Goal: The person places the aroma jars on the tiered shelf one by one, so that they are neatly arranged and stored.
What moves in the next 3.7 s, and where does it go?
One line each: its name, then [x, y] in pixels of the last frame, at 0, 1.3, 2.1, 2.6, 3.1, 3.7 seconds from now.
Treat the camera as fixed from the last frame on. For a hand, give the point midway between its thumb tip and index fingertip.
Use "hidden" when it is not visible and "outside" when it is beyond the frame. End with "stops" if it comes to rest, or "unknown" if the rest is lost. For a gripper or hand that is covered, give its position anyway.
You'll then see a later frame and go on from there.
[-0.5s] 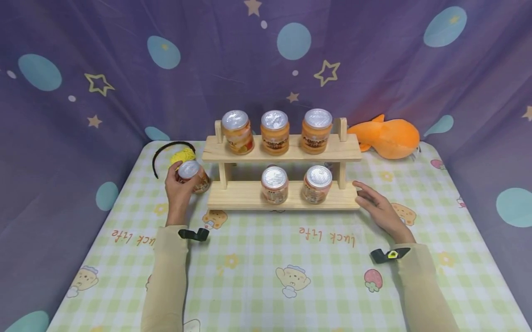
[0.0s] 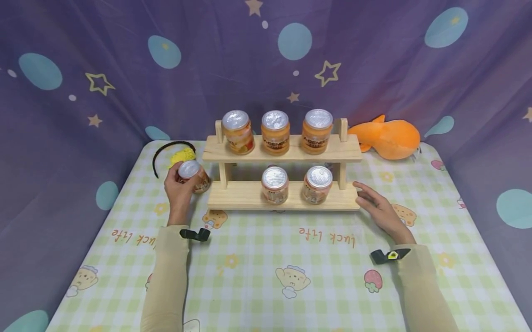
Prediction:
orange aroma jar with silver lid: [194, 176] [185, 173] [200, 173] [221, 177] [232, 182] [237, 185]
left hand: [186, 167] [176, 164] [192, 164] [213, 168] [226, 172] [231, 175]

